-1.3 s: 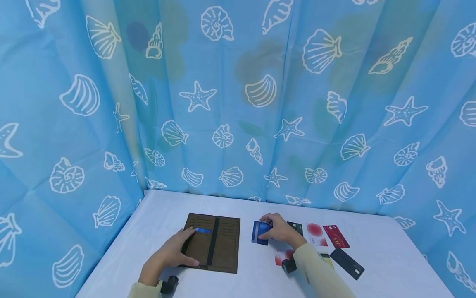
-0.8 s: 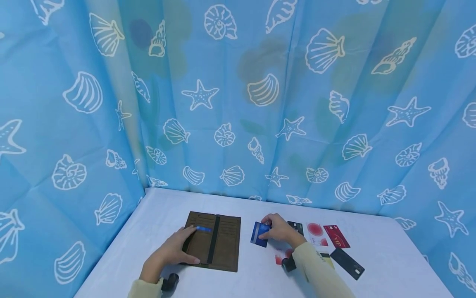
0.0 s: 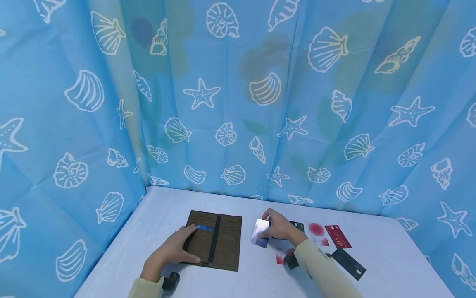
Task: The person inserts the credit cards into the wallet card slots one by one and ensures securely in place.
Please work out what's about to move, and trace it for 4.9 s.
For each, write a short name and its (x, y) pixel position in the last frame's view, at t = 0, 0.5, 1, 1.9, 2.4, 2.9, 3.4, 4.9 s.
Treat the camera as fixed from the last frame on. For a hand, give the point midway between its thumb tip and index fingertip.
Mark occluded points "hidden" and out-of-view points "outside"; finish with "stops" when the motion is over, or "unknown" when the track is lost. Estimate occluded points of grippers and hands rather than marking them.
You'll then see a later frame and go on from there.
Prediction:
blue card with white stripe: (260, 233) (259, 223) (255, 216) (228, 208) (217, 211) (217, 212) (216, 211) (208, 219)
right hand: (264, 224) (260, 215) (260, 205) (237, 199) (226, 202) (226, 203) (225, 202) (216, 210)

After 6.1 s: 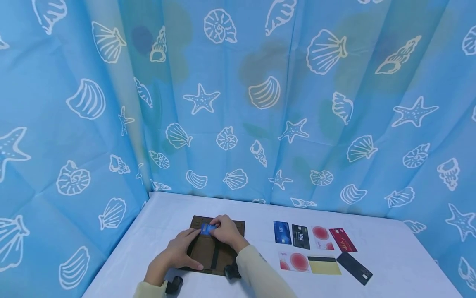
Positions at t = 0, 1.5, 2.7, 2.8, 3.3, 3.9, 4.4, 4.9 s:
right hand: (216, 224) (212, 229) (212, 230) (211, 230) (212, 228) (227, 219) (246, 221) (262, 220)

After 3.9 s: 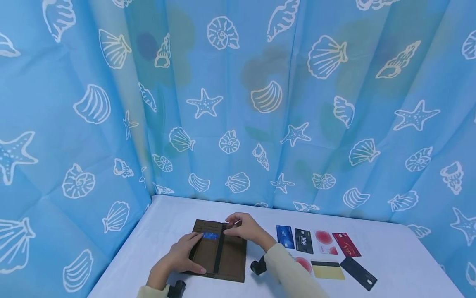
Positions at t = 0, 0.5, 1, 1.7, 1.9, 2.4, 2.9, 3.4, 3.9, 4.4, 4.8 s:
right hand: (230, 222) (248, 225) (264, 223) (278, 223) (281, 224) (285, 224) (284, 227) stops

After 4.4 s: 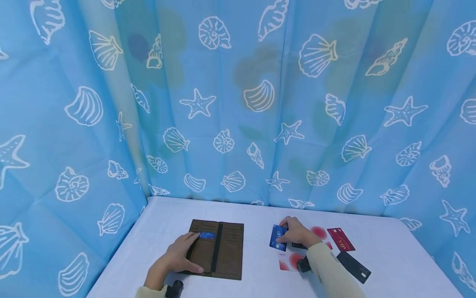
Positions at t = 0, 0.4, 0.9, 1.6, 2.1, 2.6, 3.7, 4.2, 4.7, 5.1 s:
blue VIP card: (278, 238) (278, 236) (276, 226) (270, 218) (258, 215) (258, 213) (229, 211) (214, 214) (211, 217) (210, 220)
right hand: (280, 229) (280, 227) (277, 217) (275, 211) (264, 208) (263, 206) (236, 204) (223, 207) (219, 209) (219, 211)

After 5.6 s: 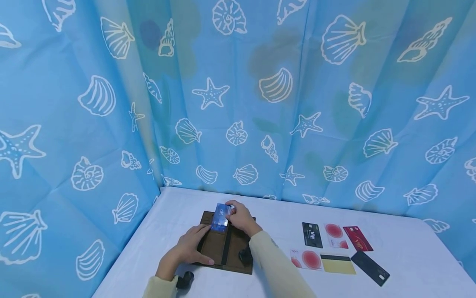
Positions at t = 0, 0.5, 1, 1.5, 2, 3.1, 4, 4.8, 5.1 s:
blue VIP card: (221, 216) (220, 221) (219, 222) stops
right hand: (230, 207) (228, 215) (227, 218) (225, 222) (224, 224) (224, 225) (257, 216) (293, 222) (300, 226)

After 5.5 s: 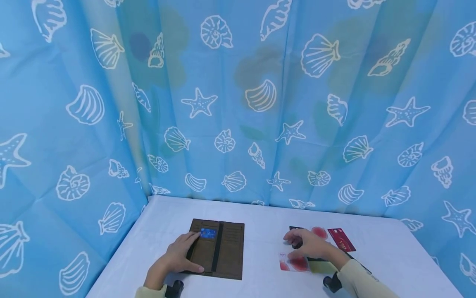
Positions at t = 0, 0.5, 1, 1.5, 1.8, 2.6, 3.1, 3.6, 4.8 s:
white card with red circles: (295, 262) (295, 262) (293, 262) (286, 257) (284, 256) (280, 248) (272, 242) (257, 231) (220, 215)
right hand: (287, 244) (287, 258) (287, 256) (278, 251) (276, 245) (275, 238) (266, 231) (254, 217) (227, 205)

